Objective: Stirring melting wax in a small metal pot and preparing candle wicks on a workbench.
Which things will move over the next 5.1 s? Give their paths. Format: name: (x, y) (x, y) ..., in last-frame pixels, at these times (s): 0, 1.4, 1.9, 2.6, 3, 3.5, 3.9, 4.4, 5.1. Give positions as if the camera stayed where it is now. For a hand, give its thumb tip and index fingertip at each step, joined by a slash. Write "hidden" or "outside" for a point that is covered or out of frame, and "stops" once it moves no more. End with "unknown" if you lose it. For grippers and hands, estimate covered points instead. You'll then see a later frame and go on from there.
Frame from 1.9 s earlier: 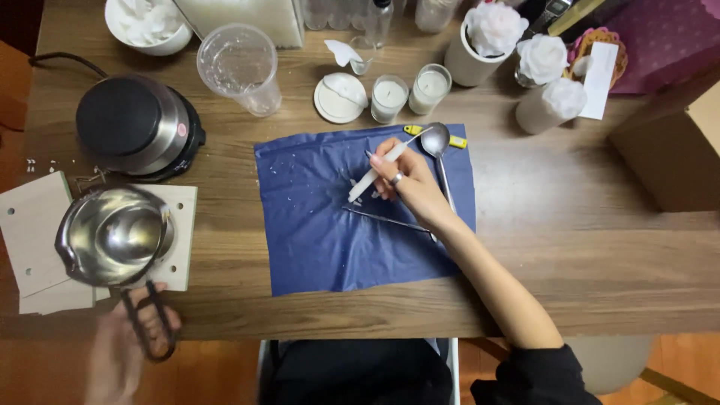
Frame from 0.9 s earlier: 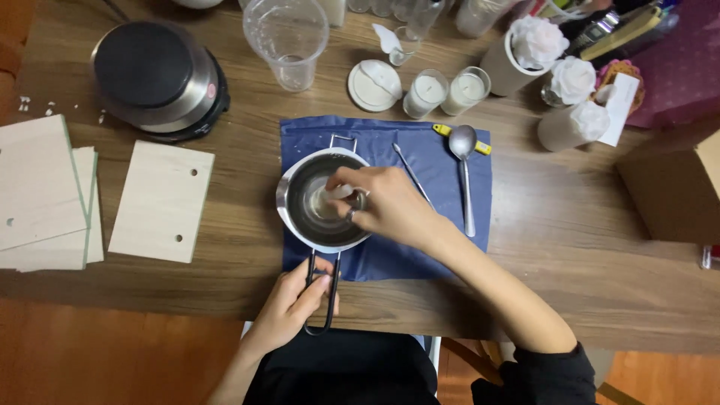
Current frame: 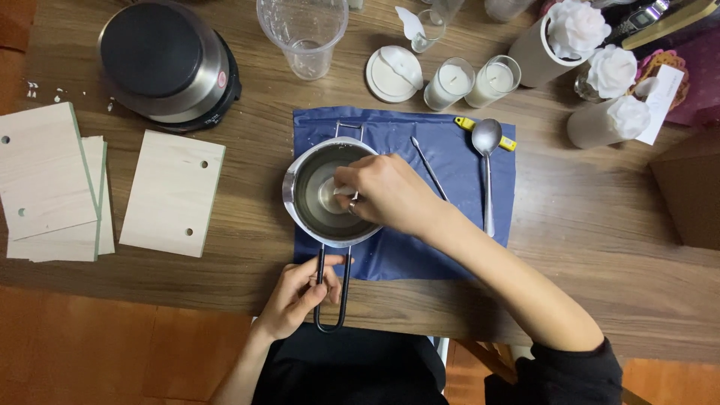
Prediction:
small steel pot with black handle: (334, 195) (335, 192) (337, 193) (242, 166) (70, 49) (25, 0) (67, 13) (91, 26) (94, 32)
thin white taper candle: (344, 191) (336, 197) (340, 196) (234, 110) (112, 12) outside outside (116, 17) (108, 31)
left hand: (327, 285)/(348, 267) (337, 290)/(352, 269) (338, 289)/(353, 269) (282, 270)/(307, 242) (167, 178)/(204, 155) (127, 136)/(181, 121) (142, 150)/(227, 140) (164, 166)/(236, 158) (167, 167)/(234, 159)
right hand: (348, 199)/(351, 192) (335, 196)/(336, 186) (354, 207)/(346, 208) (285, 174)/(274, 171) (113, 48)/(96, 24) (83, 13)/outside (103, 19)/(101, 7) (104, 39)/(106, 29) (106, 53)/(104, 40)

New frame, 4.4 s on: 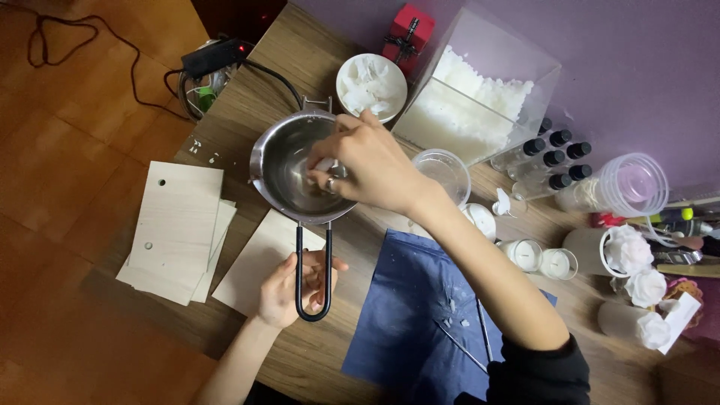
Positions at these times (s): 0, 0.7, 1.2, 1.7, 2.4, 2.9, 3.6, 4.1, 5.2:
thin white taper candle: (327, 166) (312, 168) (309, 166) stops
right hand: (313, 179)/(316, 171) (303, 181)/(308, 174) (303, 179)/(307, 172) (305, 178)/(314, 173) (307, 171)/(308, 162) (298, 162)/(317, 162) (299, 163)/(320, 170) (309, 171)/(324, 176) (307, 176)/(323, 177)

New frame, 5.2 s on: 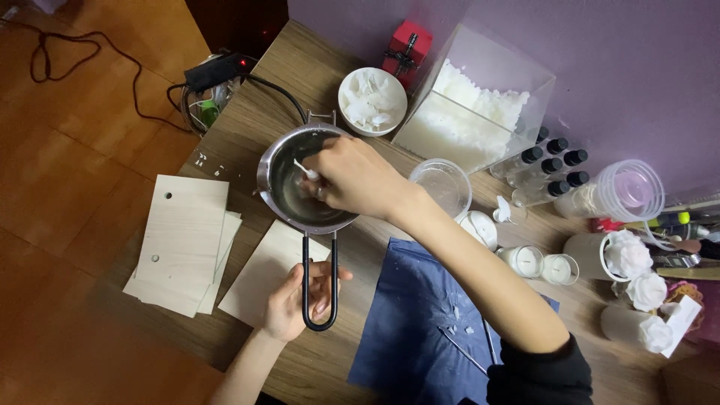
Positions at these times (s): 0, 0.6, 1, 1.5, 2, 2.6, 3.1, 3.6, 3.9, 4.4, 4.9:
thin white taper candle: (312, 174) (316, 176) (315, 182) (315, 185) (318, 174) (320, 177) (318, 178) (325, 163) (348, 149) (300, 177) (307, 180)
right hand: (311, 187)/(327, 187) (314, 186)/(331, 186) (315, 192)/(331, 192) (312, 195)/(328, 197) (314, 183)/(338, 183) (325, 191)/(328, 193) (324, 193)/(320, 193) (301, 180)/(307, 176) (325, 134)/(332, 163) (304, 188)/(309, 190) (302, 187)/(321, 192)

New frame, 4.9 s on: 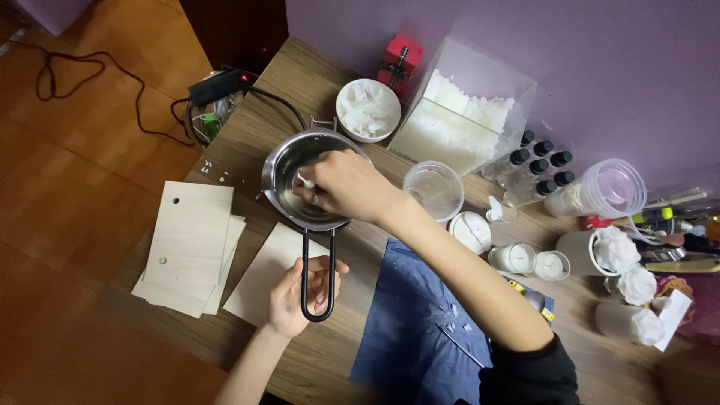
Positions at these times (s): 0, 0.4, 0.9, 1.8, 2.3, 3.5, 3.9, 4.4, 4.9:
right hand: (304, 190)/(322, 194) (320, 196)/(329, 198) (317, 188)/(329, 189) stops

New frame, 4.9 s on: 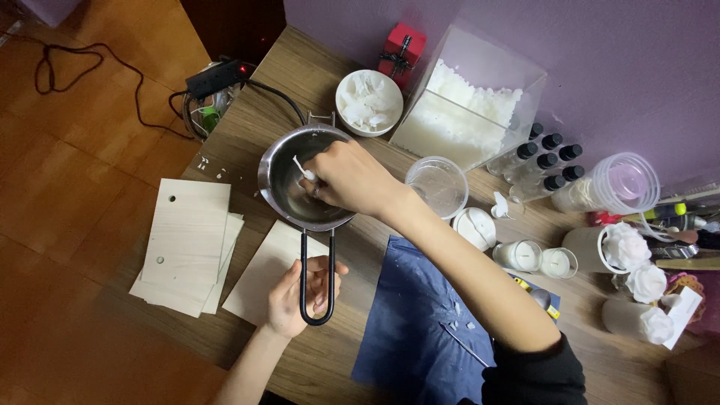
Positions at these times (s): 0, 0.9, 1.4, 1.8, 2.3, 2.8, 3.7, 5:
left hand: (299, 263)/(343, 271) (299, 262)/(343, 272) (300, 263)/(344, 272) (302, 262)/(345, 271) (301, 260)/(345, 270) (300, 262)/(344, 271) (300, 261)/(343, 272) (322, 281)/(351, 241)
right hand: (319, 186)/(323, 193) (319, 188)/(322, 192) (311, 182)/(313, 171) (318, 186)/(322, 183) (319, 186)/(320, 181) (319, 186)/(323, 182) (320, 186)/(325, 183) (312, 175)/(319, 173)

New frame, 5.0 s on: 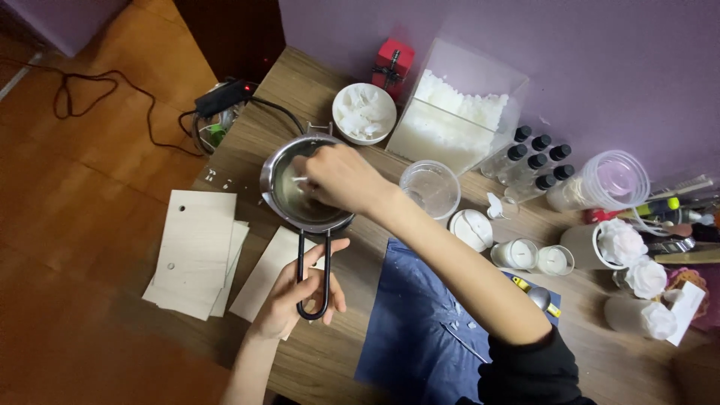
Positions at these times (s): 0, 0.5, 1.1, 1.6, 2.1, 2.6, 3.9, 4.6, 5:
small steel pot with black handle: (312, 185) (341, 218) (431, 321) (381, 336) (411, 361) (421, 366) stops
thin white taper candle: (305, 180) (343, 214) (474, 299) (507, 288) (514, 338) (524, 370) (543, 344) (529, 362) (540, 369)
clear plastic cup: (429, 192) (429, 192) (443, 238) (450, 264) (450, 264) (450, 264) (428, 197) (460, 217) (460, 217)
left hand: (318, 278)/(347, 243) (352, 329)/(375, 286) outside/(430, 390) outside/(381, 401) outside outside/(383, 402) (419, 185)/(406, 171) outside/(537, 394) outside
right hand: (310, 182)/(316, 180) (344, 220)/(341, 213) (461, 290)/(468, 308) (500, 275)/(492, 294) (516, 330)/(497, 333) (520, 391)/(501, 364) (537, 344)/(521, 336) (537, 361)/(503, 363) (543, 356)/(494, 354)

